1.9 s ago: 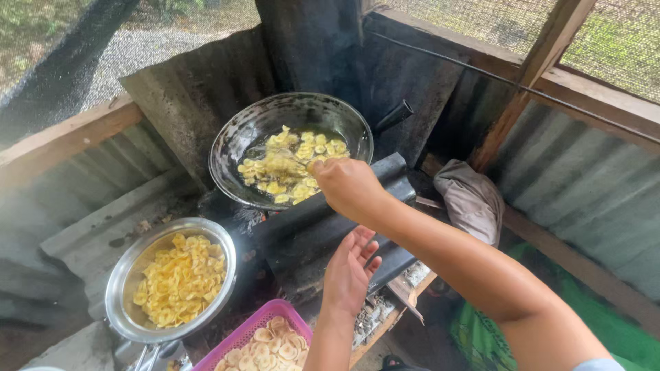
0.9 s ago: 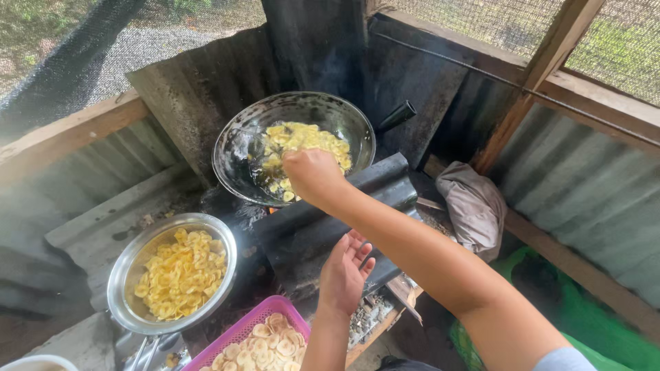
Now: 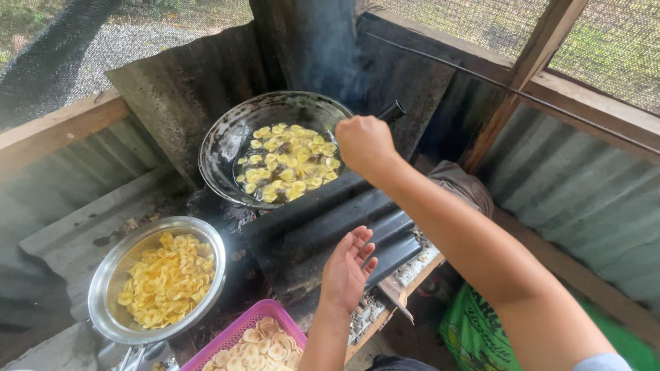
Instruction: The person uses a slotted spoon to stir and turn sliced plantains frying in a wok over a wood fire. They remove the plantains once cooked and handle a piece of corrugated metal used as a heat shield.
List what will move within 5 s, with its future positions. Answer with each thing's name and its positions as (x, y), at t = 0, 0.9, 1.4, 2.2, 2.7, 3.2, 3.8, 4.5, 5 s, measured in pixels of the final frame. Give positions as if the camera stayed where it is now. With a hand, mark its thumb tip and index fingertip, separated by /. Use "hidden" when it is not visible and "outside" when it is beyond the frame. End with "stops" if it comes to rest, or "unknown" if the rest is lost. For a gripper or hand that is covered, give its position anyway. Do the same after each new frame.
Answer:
wire slotted spoon with yellow handle: (322, 153) (283, 168) (315, 156) (334, 125) (337, 115) (318, 129) (287, 153) (278, 134) (310, 159)
right hand: (349, 140)/(349, 141) (327, 165)/(321, 165) (331, 140)/(341, 135) (353, 129)/(348, 124) (349, 123)/(354, 125) (331, 129)/(336, 129) (308, 165)/(307, 161) (294, 144)/(292, 139) (360, 167)/(342, 159)

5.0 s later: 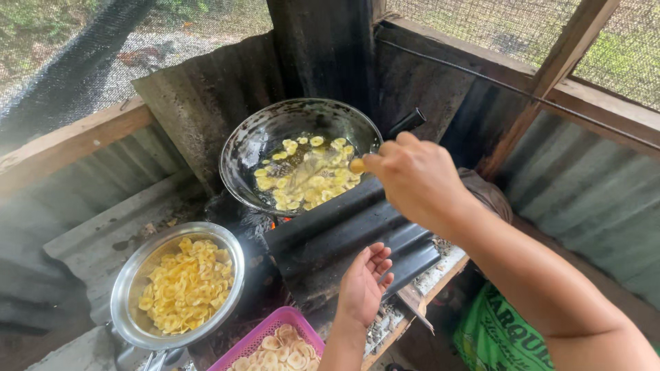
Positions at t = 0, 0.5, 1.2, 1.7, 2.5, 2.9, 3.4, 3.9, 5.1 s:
wire slotted spoon with yellow handle: (335, 167) (315, 177) (318, 155) (327, 157) (334, 190) (317, 199) (333, 211) (332, 208) (329, 202)
left hand: (366, 251)/(379, 247) (363, 253)/(377, 249) (361, 254)/(373, 250) (367, 259)/(380, 256) (353, 245)/(367, 241) (336, 213)/(344, 210) (346, 231)/(354, 223) (345, 228)/(354, 220) (341, 222)/(350, 215)
right hand: (385, 175)/(367, 167) (336, 189)/(332, 180) (352, 162)/(334, 155) (371, 157)/(349, 151) (367, 211)/(365, 192) (354, 251)/(355, 218) (383, 324)/(387, 315) (377, 316)/(382, 314) (354, 331)/(350, 322)

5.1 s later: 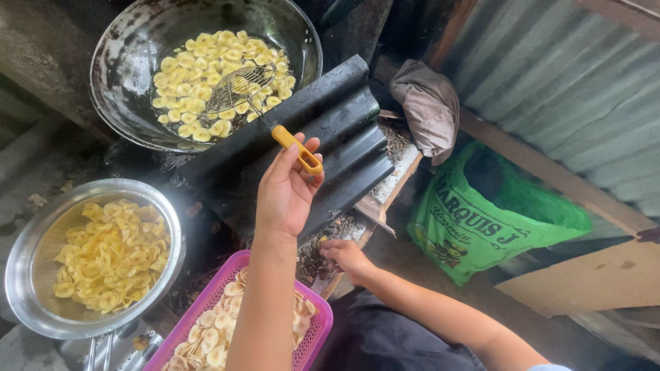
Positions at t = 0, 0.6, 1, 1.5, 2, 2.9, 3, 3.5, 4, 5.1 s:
wire slotted spoon with yellow handle: (270, 125) (271, 126) (268, 126) (270, 126) (271, 127) (267, 121) (272, 122) (276, 120) (279, 116) (239, 48)
left hand: (290, 148)/(300, 137) (291, 148)/(299, 137) (289, 148)/(296, 138) (292, 148)/(300, 137) (293, 149)/(300, 138) (287, 144)/(300, 134) (292, 146)/(304, 134) (297, 151)/(301, 136) (306, 138)/(309, 127) (313, 193)/(308, 175)
right hand: (327, 254)/(321, 246) (346, 241)/(340, 230) (385, 234)/(397, 217) (386, 231)/(390, 225) (389, 227)/(393, 222) (406, 282)/(425, 301) (408, 301)/(424, 319) (393, 268)/(406, 278) (318, 162)/(301, 117) (291, 43)/(254, 45)

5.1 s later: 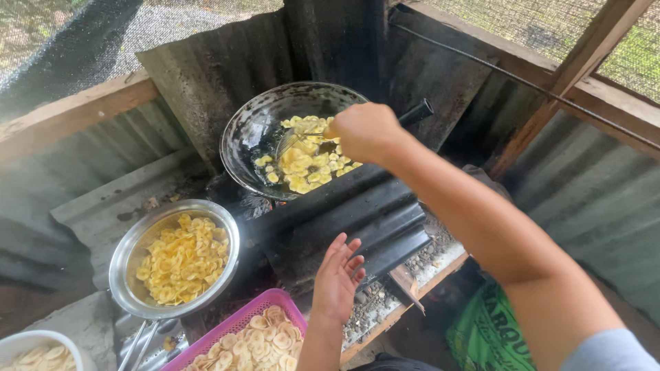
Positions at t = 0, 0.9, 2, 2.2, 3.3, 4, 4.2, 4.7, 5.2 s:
wire slotted spoon with yellow handle: (318, 136) (334, 138) (371, 120) (355, 126) (324, 100) (300, 146) (297, 159) (340, 156) (319, 153)
left hand: (341, 250)/(343, 236) (359, 249)/(369, 243) (362, 244)/(371, 242) (367, 244)/(376, 241) (359, 246)/(368, 243) (364, 251)/(373, 247) (361, 248)/(370, 245) (362, 241)/(370, 233) (373, 230)/(376, 215)
right hand: (352, 140)/(328, 136) (360, 133)/(365, 130) (375, 117)/(390, 121) (364, 123)/(382, 121) (342, 103)/(348, 109) (324, 159)/(324, 158) (328, 173)/(326, 169) (367, 165)/(361, 160) (344, 152)/(346, 150)

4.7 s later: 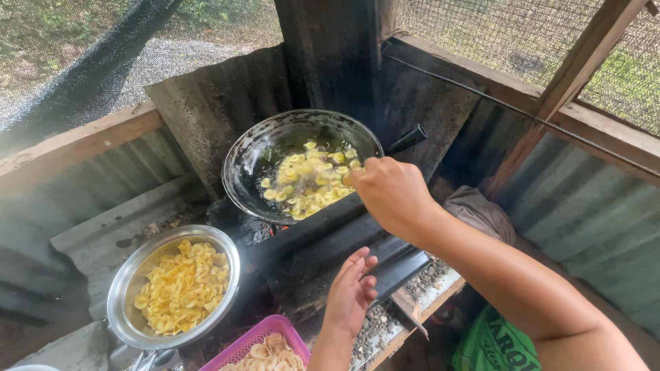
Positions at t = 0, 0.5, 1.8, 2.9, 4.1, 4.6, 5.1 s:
wire slotted spoon with yellow handle: (336, 178) (316, 176) (348, 138) (309, 183) (325, 158) (333, 156) (337, 148)
left hand: (361, 261)/(368, 252) (371, 249)/(373, 234) (364, 255)/(373, 247) (357, 262)/(366, 255) (354, 266)/(363, 262) stops
right hand: (363, 186)/(357, 181) (340, 174)/(342, 173) (352, 137)/(367, 137) (331, 188)/(329, 187) (353, 161)/(352, 160) (357, 145)/(351, 144) (362, 134)/(360, 133)

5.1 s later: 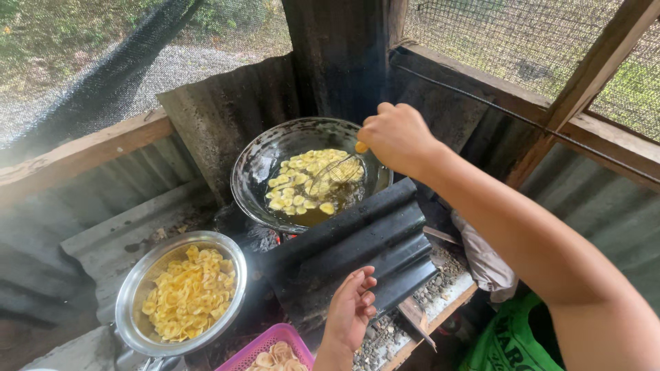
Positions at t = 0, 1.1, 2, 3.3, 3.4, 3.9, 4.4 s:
wire slotted spoon with yellow handle: (349, 158) (356, 132) (324, 195) (294, 179) (302, 180) (338, 171) (334, 179)
left hand: (360, 274)/(369, 271) (360, 276)/(369, 272) (369, 272)/(377, 268) (366, 271)/(375, 267) (362, 273)/(371, 269) (375, 271)/(383, 269) (372, 276)/(381, 273)
right hand: (373, 144)/(371, 144) (368, 135)/(380, 139) (347, 202)/(345, 195) (319, 199)/(321, 200) (324, 187)/(324, 188) (358, 169)/(358, 171) (351, 169)/(357, 164)

